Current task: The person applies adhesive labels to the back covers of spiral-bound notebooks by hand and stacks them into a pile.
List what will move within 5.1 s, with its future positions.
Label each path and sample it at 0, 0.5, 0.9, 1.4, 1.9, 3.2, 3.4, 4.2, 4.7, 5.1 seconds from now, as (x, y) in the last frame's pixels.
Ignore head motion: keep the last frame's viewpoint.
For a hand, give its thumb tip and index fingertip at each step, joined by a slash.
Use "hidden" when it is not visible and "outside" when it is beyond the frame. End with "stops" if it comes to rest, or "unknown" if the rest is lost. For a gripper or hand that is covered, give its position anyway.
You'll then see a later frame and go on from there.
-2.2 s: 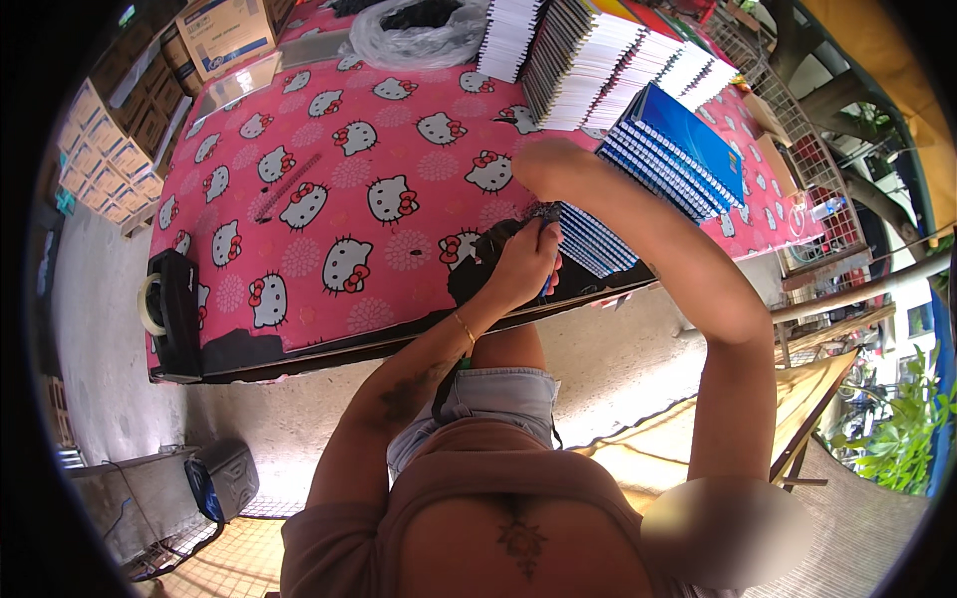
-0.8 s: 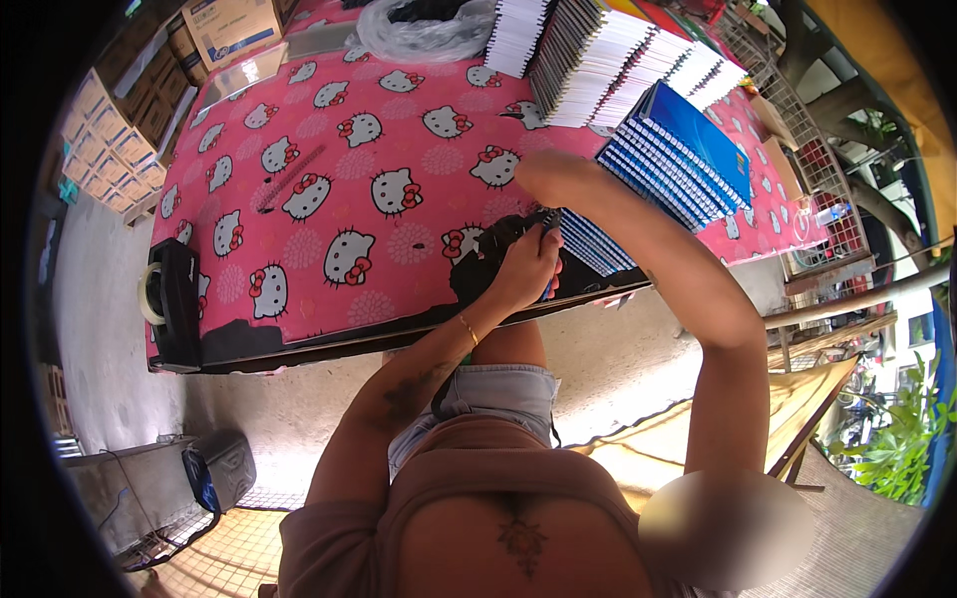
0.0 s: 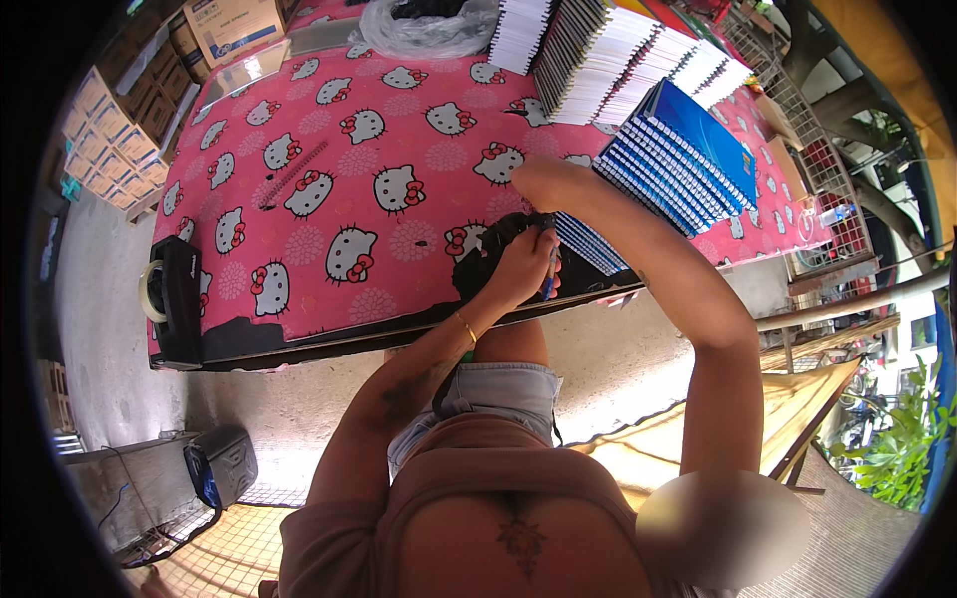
blue-handled cutting pliers: (550, 259) (547, 260) (549, 264) (545, 264) (547, 263) (369, 182) (366, 185) (467, 174) (613, 177) (613, 183)
left hand: (552, 233)/(555, 249) (548, 232)/(555, 248) (547, 232)/(555, 254) (542, 235)/(552, 256) (539, 236)/(550, 256) (355, 163)/(380, 170) (353, 166)/(379, 172) (456, 155)/(471, 149) (589, 160)/(608, 162) (590, 160)/(608, 166)
right hand: (537, 198)/(533, 196) (532, 201)/(530, 198) (531, 206)/(529, 206) (524, 204)/(521, 204) (525, 212)/(522, 212) (458, 38)/(464, 48) (459, 26)/(463, 31) (712, 219)/(724, 99) (655, 148)/(633, 97) (656, 132)/(631, 97)

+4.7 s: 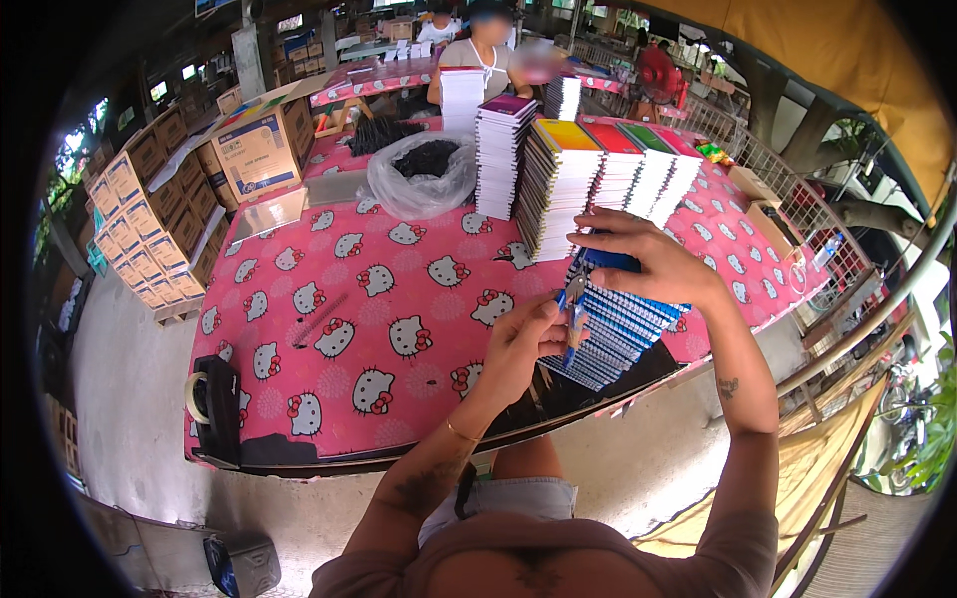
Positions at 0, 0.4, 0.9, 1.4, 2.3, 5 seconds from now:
blue-handled cutting pliers: (571, 311) (571, 316) (558, 325) (546, 318) (561, 328) (437, 365)
left hand: (547, 303)/(569, 298) (547, 303)/(567, 303) (545, 318)/(559, 308) (549, 319)/(550, 300) (538, 312)/(560, 318) (380, 329)/(372, 281)
right hand: (598, 280)/(576, 241) (597, 266)/(576, 240) (592, 292)/(569, 242) (594, 292)/(573, 266) (598, 289)/(577, 265) unknown

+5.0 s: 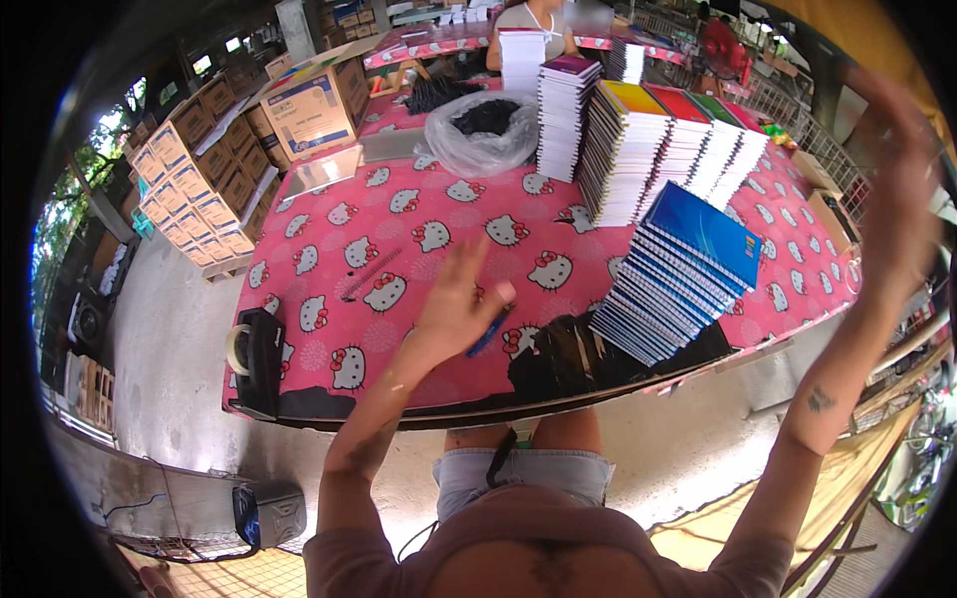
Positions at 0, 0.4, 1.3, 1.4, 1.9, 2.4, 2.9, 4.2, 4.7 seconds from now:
blue-handled cutting pliers: (490, 324) (490, 311) (611, 289) (615, 306) (615, 306) (613, 312) (614, 317) (600, 308) (596, 316)
left hand: (432, 282)/(426, 231) (494, 315)/(484, 295) (613, 291)/(611, 279) (602, 295)/(614, 295) (604, 299)/(612, 287) (602, 295)/(613, 292) (596, 302)/(613, 305) (599, 313)/(599, 292) (595, 316)/(594, 299)

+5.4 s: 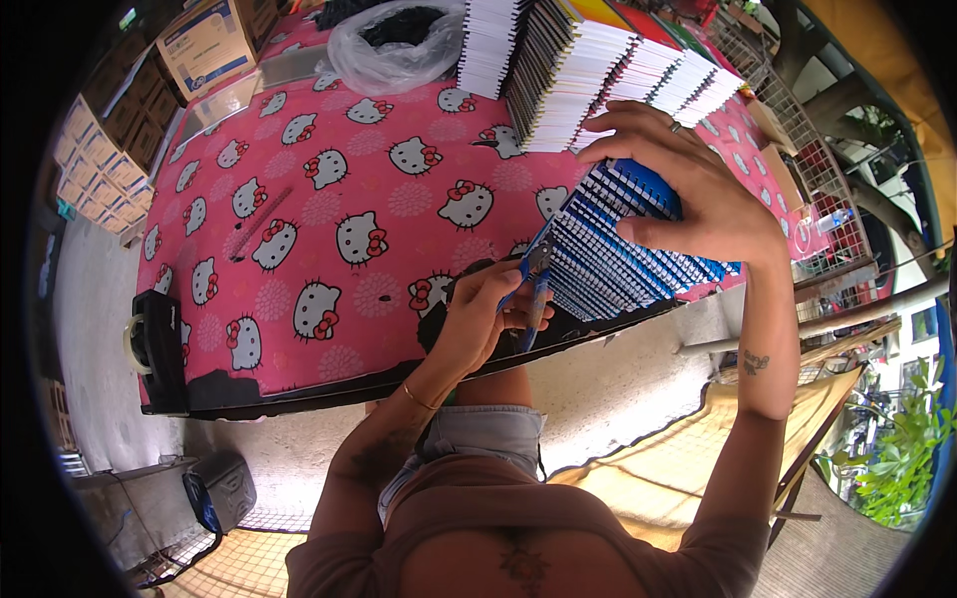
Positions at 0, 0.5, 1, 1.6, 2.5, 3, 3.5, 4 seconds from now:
blue-handled cutting pliers: (534, 284) (530, 288) (529, 294) (523, 293) (519, 296) (517, 301) (513, 287) (513, 304)
left hand: (512, 270)/(535, 268) (512, 274)/(533, 269) (508, 281)/(528, 276) (513, 282)/(525, 271) (505, 285)/(521, 277) (507, 289)/(521, 284) (507, 295)/(515, 285) (499, 290)/(515, 294)

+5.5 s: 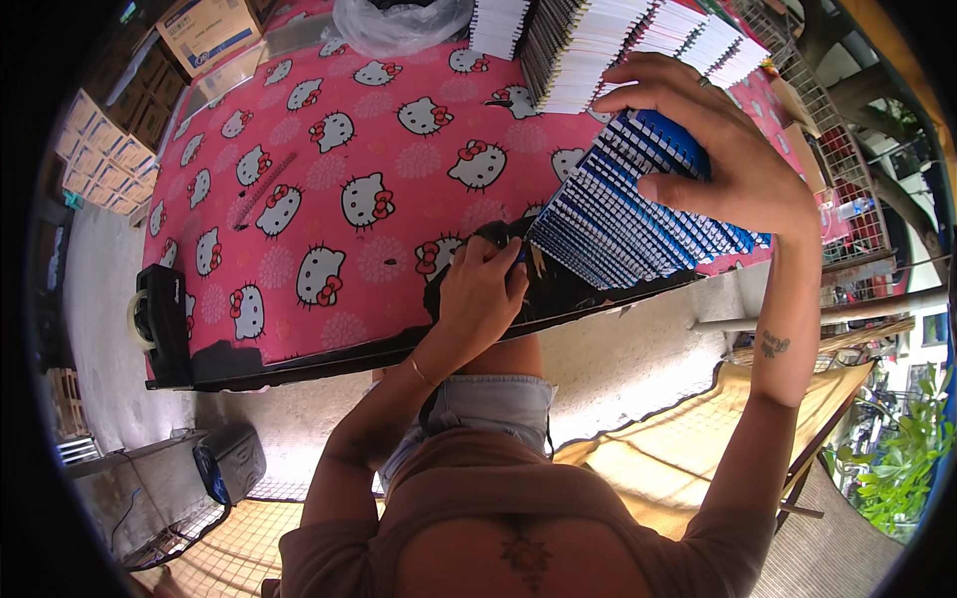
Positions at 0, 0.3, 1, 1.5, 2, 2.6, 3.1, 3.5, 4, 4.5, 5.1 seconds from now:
blue-handled cutting pliers: (516, 260) (511, 281) (510, 258) (511, 288) (455, 247) (385, 195) (385, 195) (385, 195) (396, 195) (527, 217) (606, 181)
stack of blue spiral notebooks: (632, 205) (632, 205) (632, 205) (632, 205) (632, 205) (646, 186) (633, 161) (648, 179) (669, 210) stops
left hand: (516, 263)/(508, 251) (502, 257)/(513, 268) (505, 263)/(504, 273) (499, 256)/(509, 272) (474, 237)/(465, 225) (565, 210)/(567, 209) (518, 155)/(537, 161) (543, 172)/(557, 180) (407, 201)/(398, 161) (491, 183)/(530, 155) (604, 148)/(624, 170)
right hand: (653, 176)/(617, 110) (649, 177)/(615, 113) (650, 190)/(609, 103) (655, 194)/(615, 95) (834, 93)/(802, 49) (656, 271)/(634, 254) (625, 265)/(637, 239) (609, 301)/(620, 266) (741, 286)/(754, 261) (606, 83)/(592, 61) (603, 81)/(604, 77)

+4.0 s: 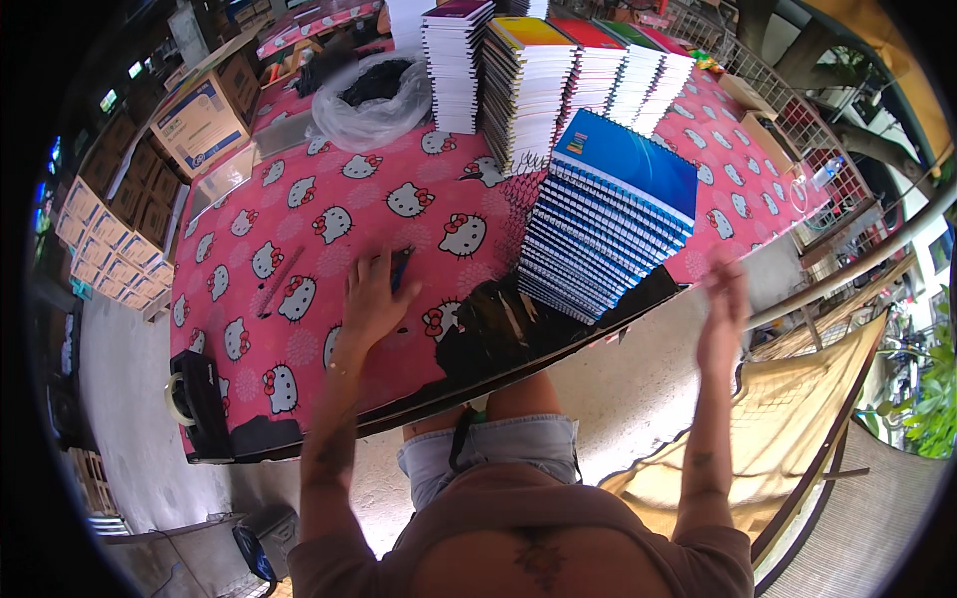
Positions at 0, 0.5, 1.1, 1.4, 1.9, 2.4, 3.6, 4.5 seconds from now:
blue-handled cutting pliers: (398, 271) (484, 264) (537, 227) (544, 242) (543, 250) (534, 254) (530, 270) (527, 267)
left hand: (409, 275)/(395, 242) (465, 247)/(495, 218) (545, 200)/(571, 212) (542, 210)/(568, 224) (546, 224)/(568, 237) (546, 221)/(566, 232) (534, 240)/(554, 254) (531, 239)/(548, 250)
right hand: (709, 281)/(717, 256) (534, 149)/(523, 132) (533, 147)/(536, 143) (532, 163)/(528, 151) (517, 145)/(517, 141) (521, 172)/(536, 153) (517, 176)/(529, 165) (531, 192)/(536, 190)

